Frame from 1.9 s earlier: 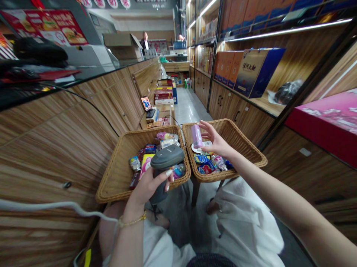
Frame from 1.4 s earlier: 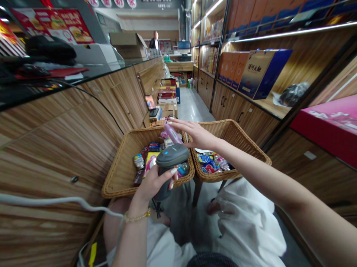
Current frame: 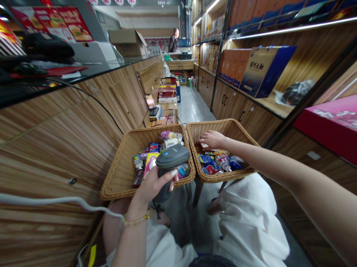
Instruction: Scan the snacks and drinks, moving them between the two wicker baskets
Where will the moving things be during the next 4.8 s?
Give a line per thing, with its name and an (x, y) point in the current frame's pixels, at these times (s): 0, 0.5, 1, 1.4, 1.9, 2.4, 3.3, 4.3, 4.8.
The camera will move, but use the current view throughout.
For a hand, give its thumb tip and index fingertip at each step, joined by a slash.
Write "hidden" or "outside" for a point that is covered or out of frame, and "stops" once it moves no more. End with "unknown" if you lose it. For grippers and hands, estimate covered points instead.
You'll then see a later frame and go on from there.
flat blue candy pack with white label back: (205, 145) (214, 140) (208, 135) (208, 134) (206, 139) (204, 142) (206, 140) (156, 147) (156, 147)
right hand: (204, 149)/(200, 144) (214, 146)/(209, 137) (216, 124)/(216, 130) (218, 132)/(212, 140) (213, 139)/(206, 146) (213, 141)/(204, 148) (214, 139)/(206, 147) (206, 133)/(205, 135) (225, 149)/(220, 149)

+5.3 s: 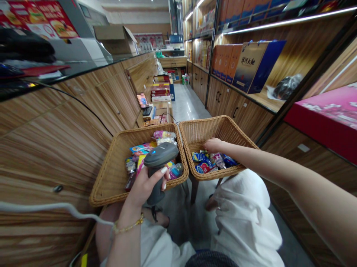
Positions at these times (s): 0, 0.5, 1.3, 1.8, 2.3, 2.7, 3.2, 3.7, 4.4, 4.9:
clear bottle of multicolored candy: (208, 150) (204, 141) (200, 133) (198, 138) (198, 139) (198, 137) (200, 136) (160, 136) (164, 139) (164, 139)
right hand: (209, 153)/(206, 152) (208, 139)/(211, 138) (209, 129)/(209, 130) (205, 134)/(206, 134) (205, 135)/(207, 134) (206, 133)/(208, 132) (208, 131)/(209, 130) (168, 125)/(172, 130) (200, 153)/(195, 156) (204, 152)/(195, 155)

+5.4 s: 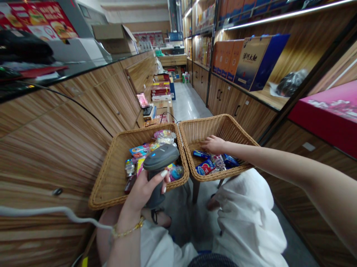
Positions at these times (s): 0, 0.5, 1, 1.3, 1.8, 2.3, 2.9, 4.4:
blue and yellow gum pack: (201, 154) (198, 154) (198, 153) (200, 150) (200, 149) (192, 141) (194, 139) (129, 170)
right hand: (206, 150)/(201, 149) (203, 155)/(201, 150) (203, 154)/(196, 149) (200, 149)/(197, 144) (202, 157)/(197, 142) (197, 152)/(190, 127) (198, 149)/(192, 126) (195, 134)/(190, 133)

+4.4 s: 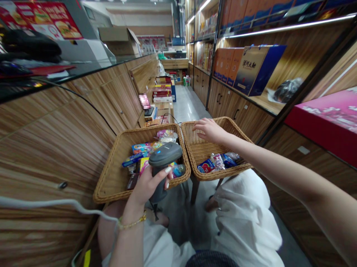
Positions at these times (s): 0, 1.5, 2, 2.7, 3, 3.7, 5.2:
clear bottle of pale pink candy: (233, 156) (200, 128) (190, 133) (191, 135) (190, 136) (155, 142) (155, 142)
blue and red gum pack: (206, 166) (206, 166) (206, 166) (206, 166) (206, 166) (206, 166) (208, 152)
left hand: (172, 169)/(171, 176) (173, 163)/(172, 171) stops
right hand: (198, 134)/(192, 132) (208, 132)/(204, 129) (198, 140)/(193, 137) (198, 141)/(195, 139) (198, 142)/(195, 138) (175, 136)/(173, 131) (212, 149)/(209, 147)

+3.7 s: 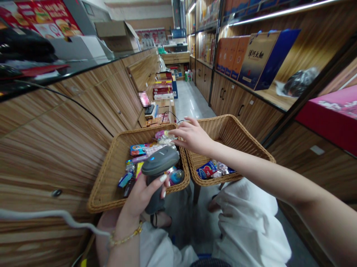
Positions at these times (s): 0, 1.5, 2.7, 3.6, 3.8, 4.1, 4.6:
blue and red gum pack: (206, 171) (209, 155) (206, 159) (195, 145) (194, 144) (194, 145) (186, 140)
right hand: (172, 141)/(169, 135) (214, 152)/(211, 148) (209, 166)/(208, 154) (201, 157)/(190, 133) (200, 155)/(191, 132) (200, 156)/(189, 134) (192, 150)/(179, 127)

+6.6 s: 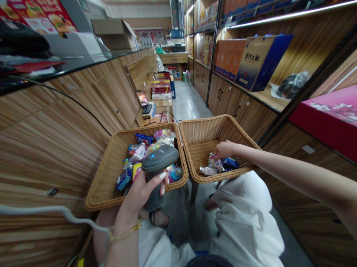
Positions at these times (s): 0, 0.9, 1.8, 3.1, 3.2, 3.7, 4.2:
clear candy bottle with pink label: (216, 162) (206, 143) (196, 141) (135, 152) stops
right hand: (213, 160)/(218, 157) (204, 146)/(208, 142) (201, 147)/(197, 139) (174, 128)/(170, 129) (184, 133)/(182, 134) (215, 167)/(212, 156) (210, 162)/(209, 150)

